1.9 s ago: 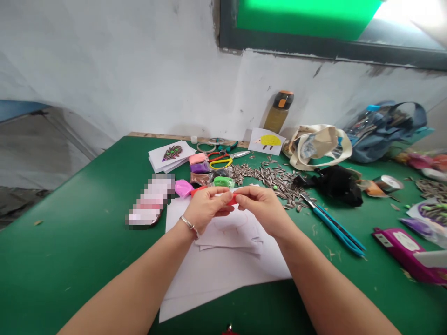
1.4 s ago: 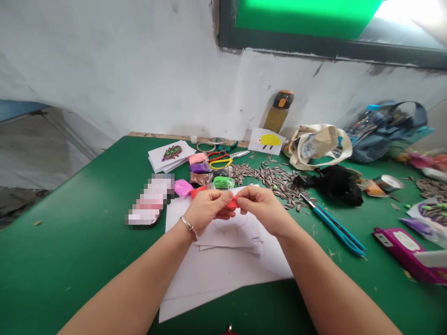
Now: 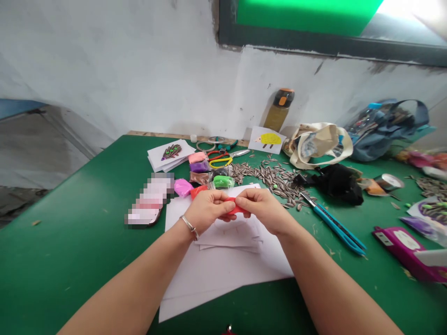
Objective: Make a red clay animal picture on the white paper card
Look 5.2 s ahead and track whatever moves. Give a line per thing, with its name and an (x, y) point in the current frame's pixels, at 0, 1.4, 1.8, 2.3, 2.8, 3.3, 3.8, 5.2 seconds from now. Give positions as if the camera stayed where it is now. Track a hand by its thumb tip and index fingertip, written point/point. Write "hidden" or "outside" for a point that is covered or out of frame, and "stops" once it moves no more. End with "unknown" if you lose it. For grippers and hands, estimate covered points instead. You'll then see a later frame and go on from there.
flattened red clay piece: (235, 206) (235, 197) (234, 201) (232, 202) (231, 201) (232, 200) (232, 205) (236, 204)
left hand: (243, 204)/(236, 205) (241, 198)/(239, 202) (242, 201)/(238, 206) (242, 200)/(239, 207) (232, 186)/(238, 204) (239, 198)/(237, 202) (239, 196)/(236, 203) (237, 193)/(240, 210)
right hand: (236, 200)/(239, 208) (236, 201)/(237, 206) (235, 208)/(240, 213) (235, 207)/(242, 214) (236, 206)/(241, 215) (243, 194)/(240, 208) (240, 203)/(240, 210) (240, 200)/(243, 206)

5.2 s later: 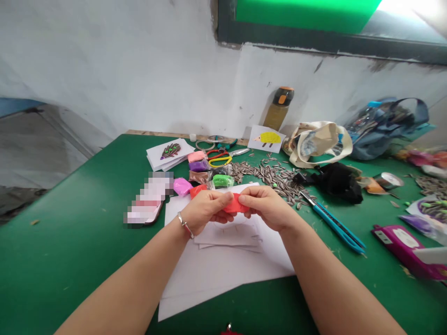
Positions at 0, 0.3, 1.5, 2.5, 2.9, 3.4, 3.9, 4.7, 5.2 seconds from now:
flattened red clay piece: (235, 203) (235, 203) (237, 201) (238, 204) (243, 209) (237, 203) (238, 208) (230, 203) (230, 205)
left hand: (236, 192)/(239, 209) (238, 195)/(233, 206) (232, 183)/(237, 203) (240, 204)/(235, 210) (240, 197)/(239, 214) (235, 194)/(228, 203) (237, 204)/(233, 209) (235, 199)/(232, 203) (237, 200)/(232, 209)
right hand: (240, 199)/(242, 205) (241, 196)/(239, 206) (240, 196)/(242, 203) (237, 200)/(235, 207) (237, 199)/(245, 211) (246, 188)/(239, 201) (241, 198)/(236, 203) (245, 187)/(238, 195) (243, 193)/(239, 196)

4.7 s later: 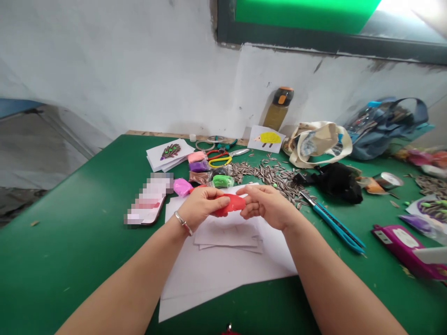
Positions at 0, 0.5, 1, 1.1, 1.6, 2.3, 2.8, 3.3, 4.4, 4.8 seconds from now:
flattened red clay piece: (230, 204) (230, 206) (228, 205) (225, 202) (224, 196) (222, 194) (224, 195) (225, 196) (231, 216) (230, 214)
left hand: (235, 200)/(232, 204) (237, 201)/(232, 209) (236, 207)/(234, 205) (234, 201)/(233, 200) (230, 194)/(231, 191) (228, 191)/(229, 189) (228, 191)/(228, 189) (230, 191)/(229, 190) (230, 215)/(232, 214) (227, 215)/(229, 214)
right hand: (246, 188)/(238, 195) (243, 193)/(239, 196) (241, 199)/(238, 184) (244, 189)/(242, 182) (230, 201)/(233, 209) (228, 197)/(228, 204) (226, 199)/(229, 209) (224, 206)/(227, 218) (240, 212)/(241, 215) (239, 208)/(241, 213)

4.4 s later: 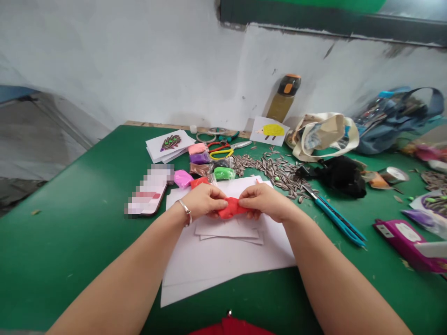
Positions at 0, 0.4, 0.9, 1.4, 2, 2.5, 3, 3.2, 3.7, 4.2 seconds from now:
left hand: (231, 207)/(232, 206) (228, 206)/(230, 205) (228, 198)/(226, 202) (234, 192)/(230, 202) (238, 198)/(234, 202) (237, 202)/(232, 203) (237, 198)/(231, 206) (235, 185)/(235, 198) (235, 196)/(229, 199) (235, 198)/(229, 203)
right hand: (241, 204)/(242, 207) (240, 200)/(242, 205) (239, 194)/(241, 203) (236, 200)/(236, 206) (236, 197)/(236, 203) (235, 195)/(233, 201) (238, 194)/(238, 200) (239, 192)/(240, 197) (240, 185)/(240, 198) (238, 190)/(234, 194)

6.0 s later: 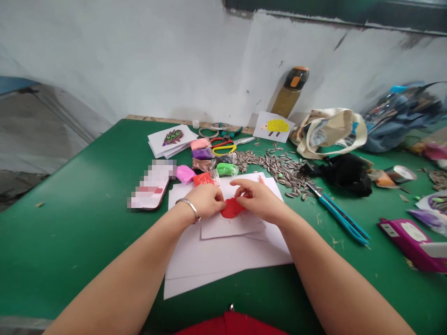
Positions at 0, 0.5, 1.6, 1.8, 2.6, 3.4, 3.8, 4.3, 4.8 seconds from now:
left hand: (225, 206)/(222, 210) (222, 208)/(219, 213) (218, 210)/(222, 220) (217, 209)/(221, 218) (226, 210)/(222, 219) (228, 205)/(222, 214) (224, 195)/(224, 200) (228, 208)/(224, 216) (227, 205)/(222, 212)
right hand: (241, 200)/(231, 185) (240, 202)/(230, 188) (240, 201)/(231, 189) (240, 201)/(231, 189) (243, 200)/(232, 189) (251, 197)/(242, 185) (252, 197)/(241, 188) (261, 201)/(249, 199) (251, 204)/(249, 211)

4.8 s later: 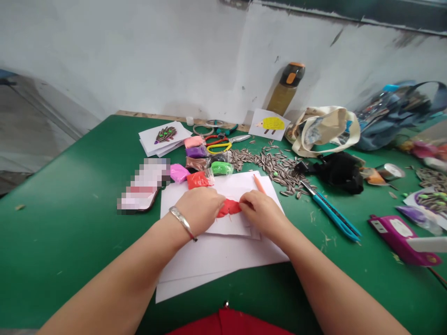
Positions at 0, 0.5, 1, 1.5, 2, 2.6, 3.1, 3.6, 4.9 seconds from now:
sunflower seed: hidden hidden hidden hidden hidden hidden hidden (279, 184) (242, 202)
left hand: (221, 205)/(216, 213) (227, 212)/(219, 219) (230, 213)/(227, 216) (229, 214)/(226, 218) (228, 215)/(225, 218) (228, 216)/(227, 218) (228, 217)/(226, 218) (228, 215)/(223, 220) (232, 213)/(224, 218)
right hand: (245, 204)/(243, 211) (252, 201)/(245, 206) (251, 208)/(242, 213) (250, 211)/(247, 220) (250, 214)/(247, 223) (249, 220)/(247, 228) (252, 216)/(246, 221) (288, 190)/(282, 192) (253, 202)/(250, 208)

